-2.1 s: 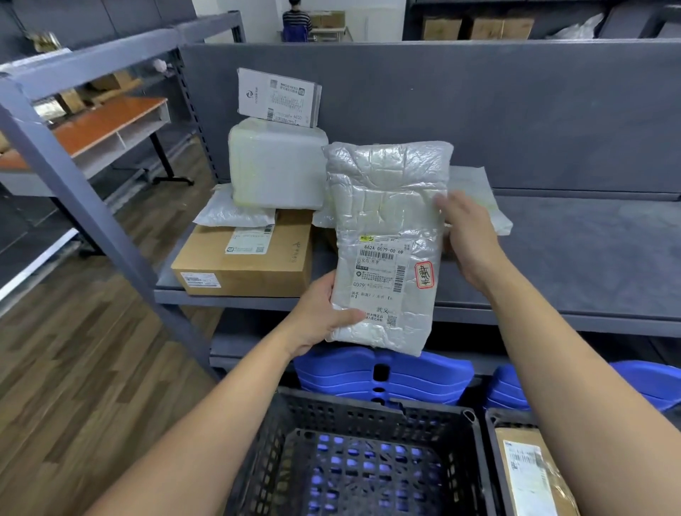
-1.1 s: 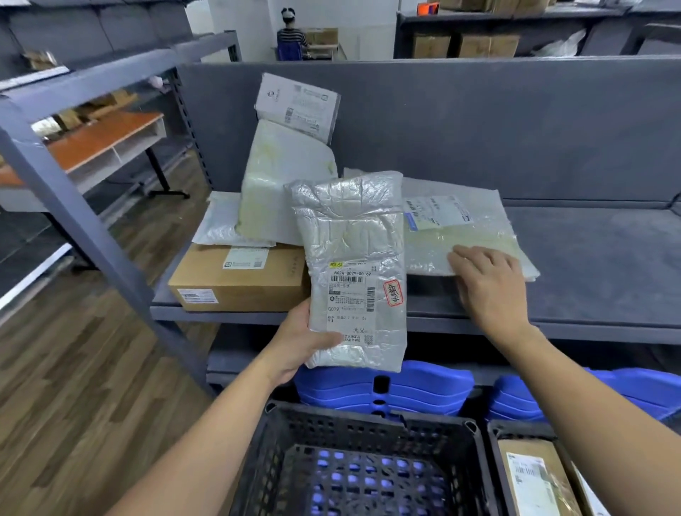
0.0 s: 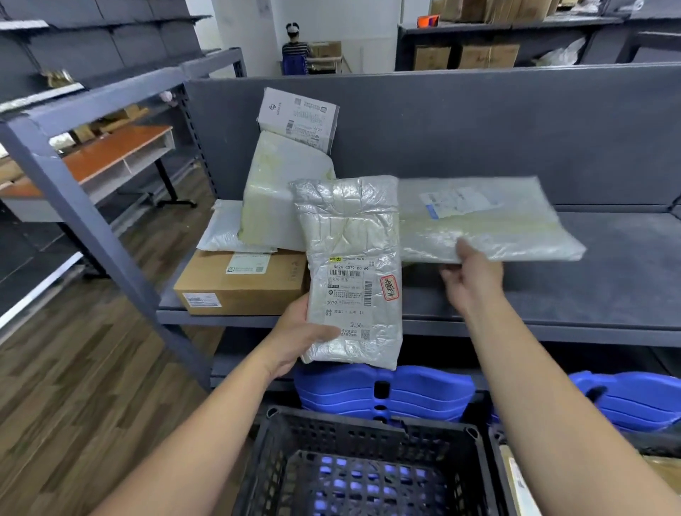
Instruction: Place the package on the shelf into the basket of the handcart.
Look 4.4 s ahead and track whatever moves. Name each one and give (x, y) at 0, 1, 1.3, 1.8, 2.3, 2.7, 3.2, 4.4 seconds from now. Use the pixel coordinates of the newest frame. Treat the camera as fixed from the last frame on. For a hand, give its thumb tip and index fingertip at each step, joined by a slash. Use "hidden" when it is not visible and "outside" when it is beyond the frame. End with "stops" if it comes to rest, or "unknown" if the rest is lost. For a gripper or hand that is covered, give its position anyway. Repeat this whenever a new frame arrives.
silver plastic package with red sticker: (352, 271) (395, 256) (415, 279) (394, 261) (393, 277) (378, 292) (383, 285) (425, 363)
large translucent bubble mailer: (473, 220) (506, 323) (536, 336) (511, 247) (504, 248) (503, 265) (534, 276) (545, 278)
left hand: (339, 338)/(342, 298) (398, 300)/(384, 287) (404, 321)/(403, 306) (415, 306)/(413, 290) (386, 323)/(387, 302) (361, 338)/(363, 312) (366, 321)/(370, 299) (412, 463)/(393, 388)
right hand: (451, 241)/(464, 233) (495, 246)/(496, 263) (498, 253)/(509, 270) (494, 316)/(477, 327) (511, 269)/(511, 257) (531, 266)/(520, 266) (571, 276)/(559, 280) (456, 282)/(462, 244)

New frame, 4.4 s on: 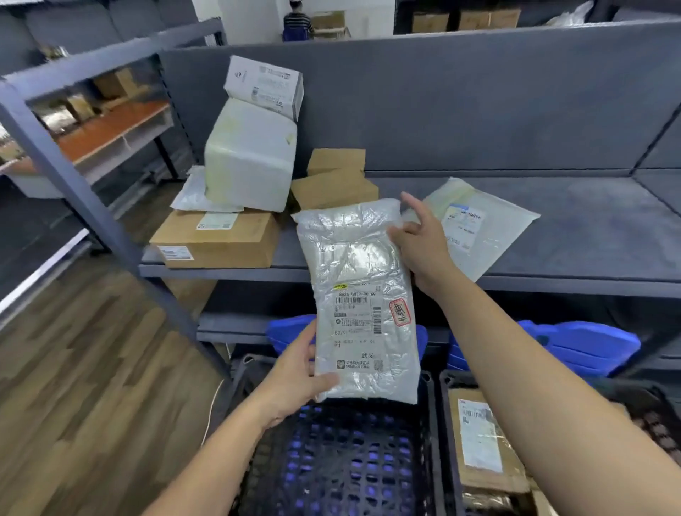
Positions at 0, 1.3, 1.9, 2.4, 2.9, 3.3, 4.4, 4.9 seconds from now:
silver plastic package with red sticker: (360, 301) (375, 463) (378, 474) (376, 474) (377, 474) (380, 475) hidden (379, 479)
left hand: (341, 380)/(333, 323) (349, 509)/(361, 447) outside/(362, 459) outside/(363, 459) (371, 492)/(377, 430) (369, 486)/(380, 418) unknown
right hand: (392, 231)/(400, 197) (382, 460)/(388, 415) (397, 461)/(385, 423) (380, 501)/(378, 426) (391, 513)/(392, 458) outside/(400, 482) unknown

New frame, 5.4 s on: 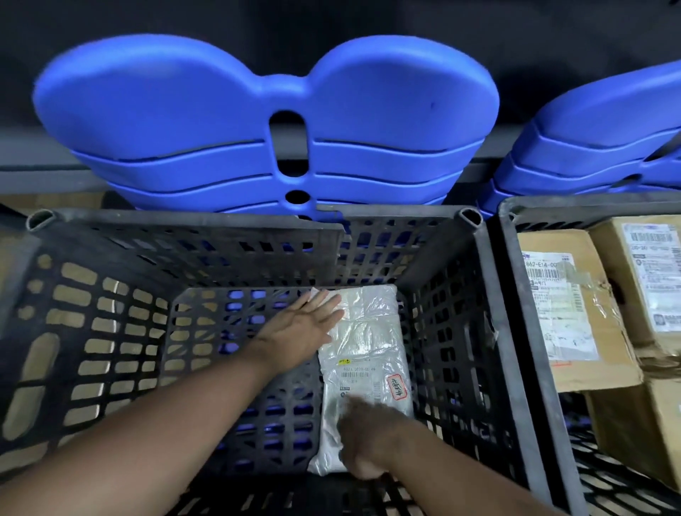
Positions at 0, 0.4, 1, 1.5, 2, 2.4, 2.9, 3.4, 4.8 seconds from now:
left hand: (332, 331)/(343, 299) (283, 363)/(282, 282) unknown
right hand: (360, 452)/(346, 417) (337, 394)/(361, 356) unknown

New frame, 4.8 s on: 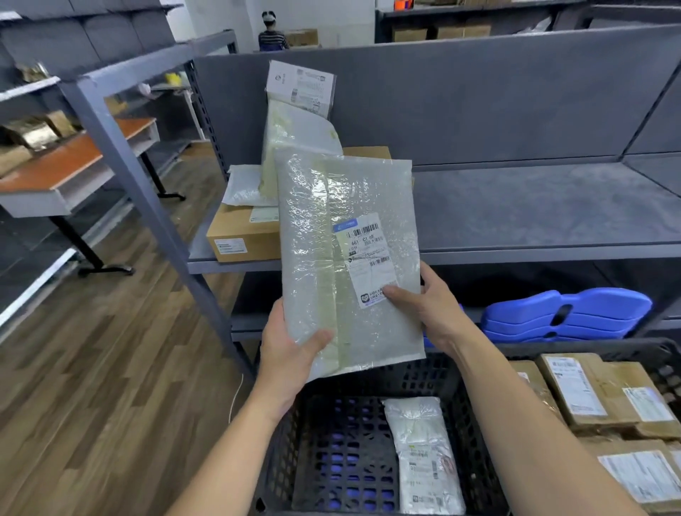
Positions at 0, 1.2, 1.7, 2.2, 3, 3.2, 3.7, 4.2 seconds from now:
large translucent bubble mailer: (350, 261) (373, 239) (390, 204) (396, 194) (406, 179) (404, 202) (407, 233) (468, 298)
left hand: (330, 332)/(309, 297) (345, 309)/(330, 276) (355, 266)/(352, 250) (317, 292)/(325, 289) (307, 249)/(324, 247) (356, 268)/(345, 242) (364, 304)/(363, 276) (428, 363)/(395, 294)
right hand: (383, 291)/(391, 266) (402, 314)/(409, 293) (405, 280)/(397, 266) unknown

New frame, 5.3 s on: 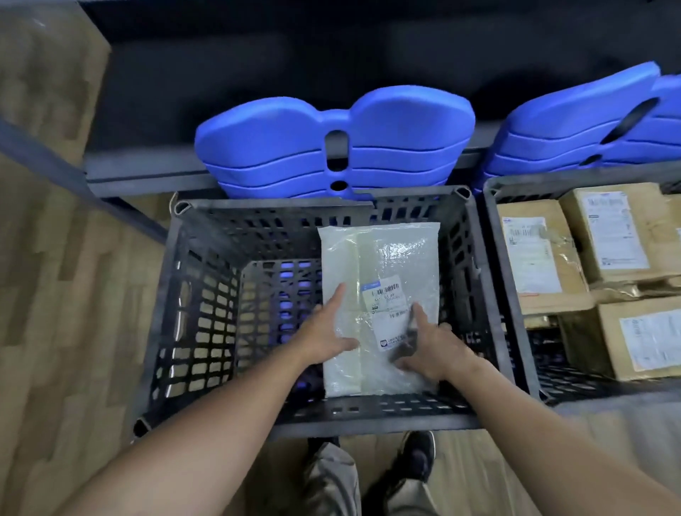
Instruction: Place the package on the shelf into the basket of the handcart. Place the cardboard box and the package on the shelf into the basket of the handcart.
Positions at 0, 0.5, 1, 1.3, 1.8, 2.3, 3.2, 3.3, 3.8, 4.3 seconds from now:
large translucent bubble mailer: (381, 309) (365, 295) (357, 286) (365, 284) (362, 275) (371, 267) (375, 285) (374, 293) hidden hidden
left hand: (358, 342)/(342, 282) (367, 365)/(360, 285) (371, 387)/(375, 305) (371, 355)/(370, 281) (354, 331)/(372, 261) (350, 344)/(385, 275) (349, 331)/(378, 268) (348, 330)/(377, 269) (337, 277)/(319, 230) (186, 136)/(176, 50)
right hand: (396, 365)/(410, 305) (382, 333)/(369, 268) (384, 335)/(383, 259) (393, 367)/(383, 288) (419, 342)/(395, 300) (421, 332)/(406, 295) (438, 340)/(414, 301) (422, 357)/(410, 299) (356, 282)/(373, 235) (329, 181)/(341, 84)

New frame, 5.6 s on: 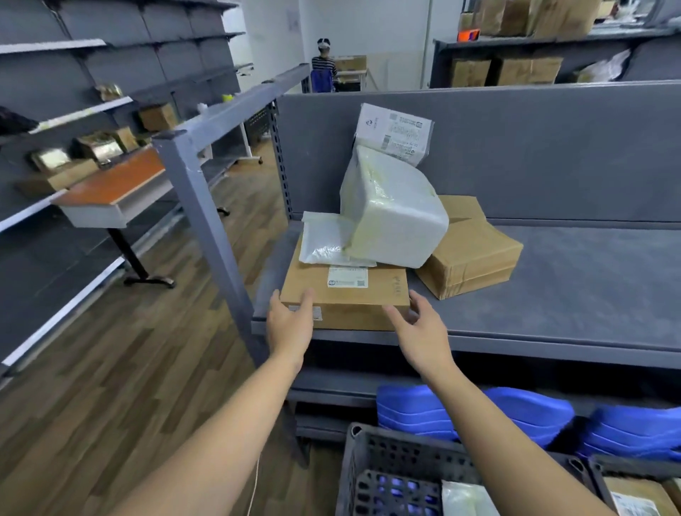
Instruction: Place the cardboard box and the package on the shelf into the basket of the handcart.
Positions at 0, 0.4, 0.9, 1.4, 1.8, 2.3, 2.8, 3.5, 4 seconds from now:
flat square cardboard box: (347, 285) (349, 285) (351, 291) (350, 281) (336, 286) (304, 277) (349, 274) (453, 290) (498, 317)
white taped foam box: (392, 210) (392, 210) (389, 206) (412, 200) (417, 201) (423, 221) (445, 253) stops
small white padded mailer: (330, 240) (330, 240) (321, 240) (347, 224) (355, 221) (386, 251) (368, 258) (343, 268) (343, 268)
small white labeled box: (394, 133) (394, 133) (394, 133) (422, 143) (430, 148) (431, 164) (437, 174) stops
left hand: (308, 287)/(280, 287) (304, 285)/(291, 290) (310, 293)/(297, 281) (313, 300)/(292, 280) (293, 311)/(287, 283) (249, 341)/(246, 299) (300, 347)/(284, 297) (395, 343)/(377, 308) (446, 433)/(423, 337)
right hand: (387, 303)/(401, 288) (381, 297)/(403, 292) (337, 260)/(331, 245) (385, 253)/(383, 255) (406, 249)/(406, 251) (409, 262)/(411, 264) (414, 277)/(398, 266) (526, 347)/(528, 291) (578, 384)/(573, 324)

